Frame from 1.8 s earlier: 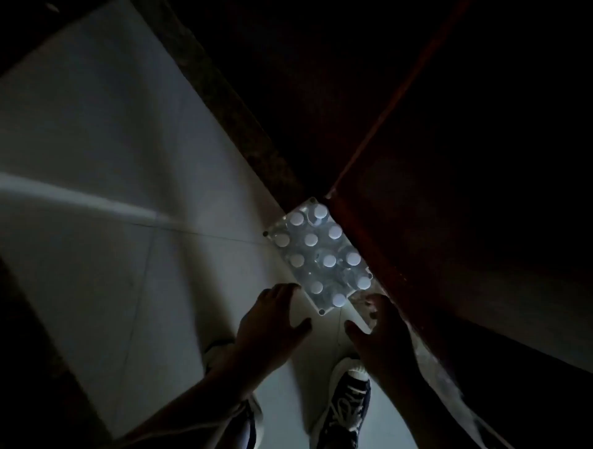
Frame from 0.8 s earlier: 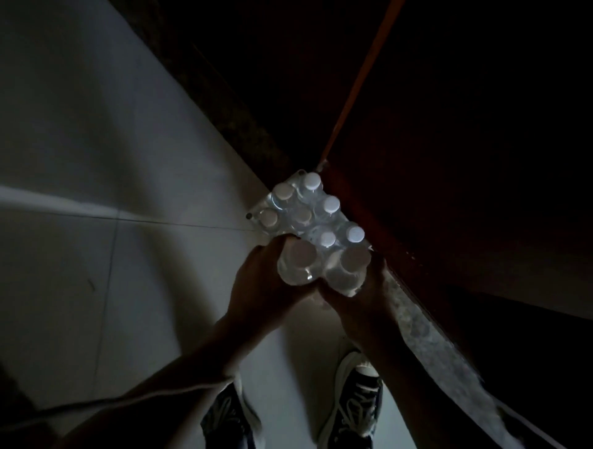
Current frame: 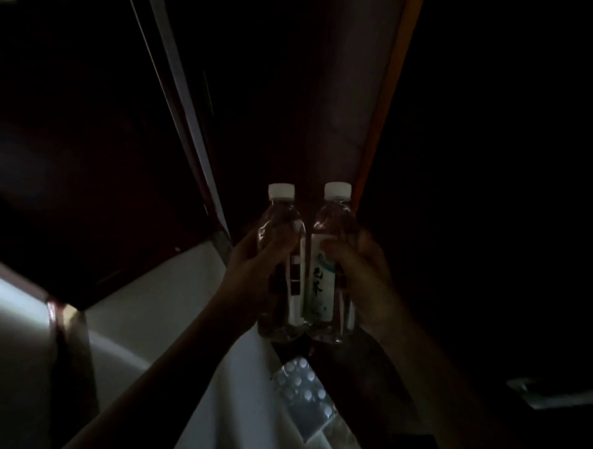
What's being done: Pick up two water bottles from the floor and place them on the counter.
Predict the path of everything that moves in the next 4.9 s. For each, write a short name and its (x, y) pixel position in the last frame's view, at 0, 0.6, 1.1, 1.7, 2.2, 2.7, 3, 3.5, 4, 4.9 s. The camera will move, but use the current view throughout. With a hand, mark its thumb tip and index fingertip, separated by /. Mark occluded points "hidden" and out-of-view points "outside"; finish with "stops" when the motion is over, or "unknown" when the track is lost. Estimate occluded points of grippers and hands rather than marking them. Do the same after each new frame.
clear water bottle with white cap: (282, 266) (362, 145) hidden hidden hidden hidden hidden hidden hidden hidden
clear water bottle with white cap: (333, 264) (495, 159) hidden hidden hidden hidden hidden hidden hidden hidden
left hand: (295, 233)/(305, 231) (424, 97)/(445, 96) unknown
right hand: (323, 243)/(319, 237) (443, 109)/(464, 95) unknown

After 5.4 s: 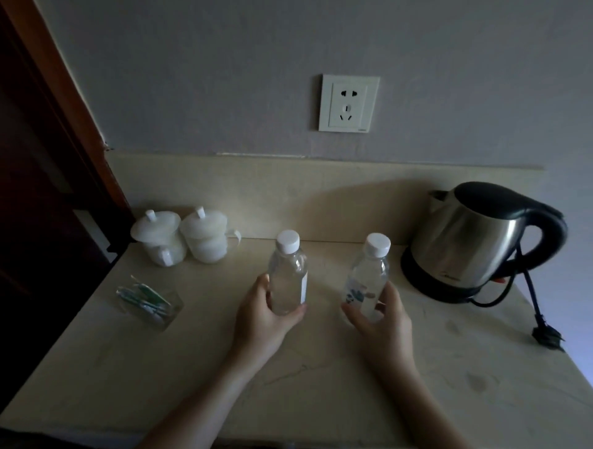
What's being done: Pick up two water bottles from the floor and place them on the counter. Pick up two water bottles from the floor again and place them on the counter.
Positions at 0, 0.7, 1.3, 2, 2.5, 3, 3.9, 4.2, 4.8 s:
clear water bottle with white cap: (288, 276) (310, 225) (315, 220) stops
clear water bottle with white cap: (366, 280) (350, 225) (346, 220) stops
left hand: (306, 310)/(284, 294) (318, 256)/(303, 234) (316, 249)/(309, 231) (178, 308)/(172, 295) unknown
right hand: (344, 307)/(367, 280) (340, 253)/(350, 249) (337, 249)/(344, 237) (214, 294)/(216, 281) unknown

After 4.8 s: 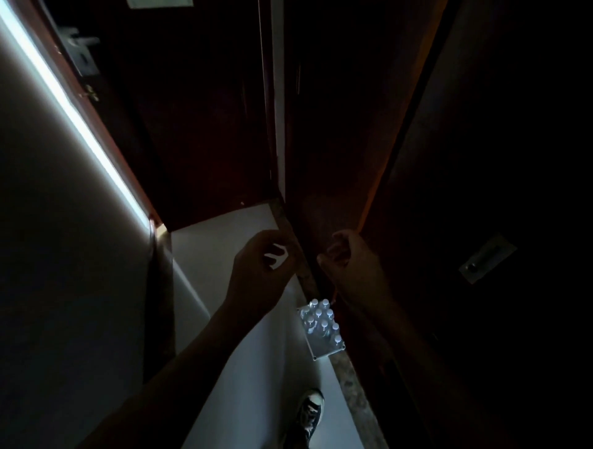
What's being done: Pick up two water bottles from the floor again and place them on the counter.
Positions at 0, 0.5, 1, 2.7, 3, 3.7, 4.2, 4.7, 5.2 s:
clear water bottle with white cap: (311, 326) (311, 326) (311, 326) (317, 135) (333, 38) outside hidden hidden hidden
clear water bottle with white cap: (324, 328) (324, 328) (324, 328) hidden (364, 47) outside hidden hidden hidden
left hand: (297, 254)/(291, 238) (305, 244)/(301, 235) (310, 306)/(306, 298) (327, 131)/(327, 127) (348, 25)/(349, 25) outside unknown
right hand: (319, 254)/(331, 233) (326, 237)/(333, 234) (319, 305)/(329, 302) unknown

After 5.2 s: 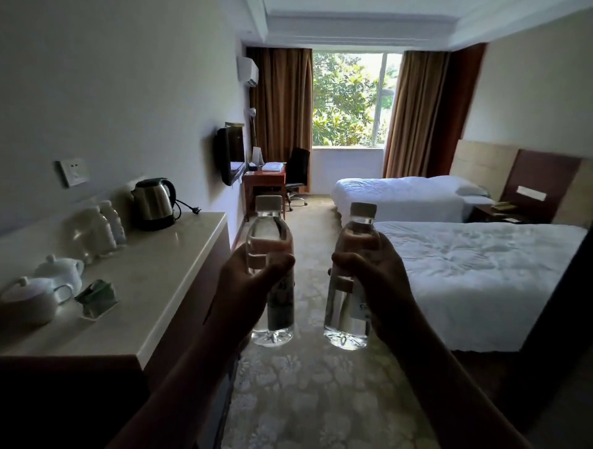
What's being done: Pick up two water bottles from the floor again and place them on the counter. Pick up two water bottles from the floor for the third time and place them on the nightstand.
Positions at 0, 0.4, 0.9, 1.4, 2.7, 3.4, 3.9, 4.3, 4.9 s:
clear water bottle with white cap: (271, 272) (285, 227) (255, 191) (209, 177) (164, 222) (100, 230) (90, 236) stops
clear water bottle with white cap: (353, 277) (337, 226) (290, 188) (233, 179) (166, 226) (128, 221) (123, 220) stops
left hand: (290, 257)/(285, 244) (295, 218)/(292, 215) (261, 185)/(252, 184) (215, 175)/(207, 176) (174, 238)/(159, 237) (112, 248)/(94, 248) (103, 257)/(82, 253) (105, 250)/(81, 252) (106, 252)/(84, 253)
right hand: (331, 255)/(346, 236) (325, 214)/(332, 203) (281, 183)/(284, 171) (225, 176)/(226, 168) (177, 236)/(168, 228) (134, 233)/(135, 227) (128, 234)/(130, 226) stops

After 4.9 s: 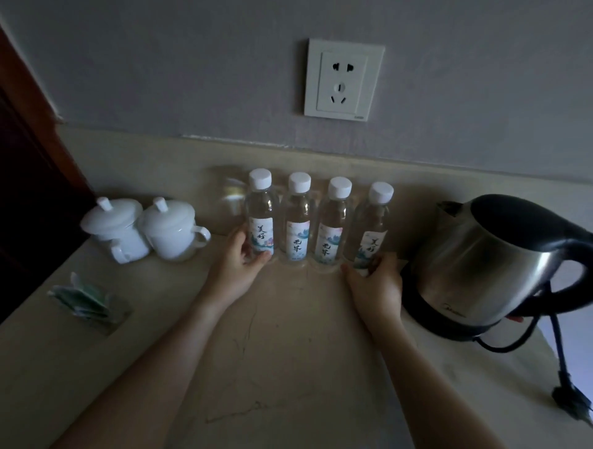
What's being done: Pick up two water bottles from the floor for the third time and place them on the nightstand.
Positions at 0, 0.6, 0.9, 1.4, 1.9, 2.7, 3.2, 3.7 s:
clear water bottle with white cap: (261, 217) (94, 295) hidden hidden hidden hidden hidden hidden
right hand: (346, 262)/(369, 257) outside unknown

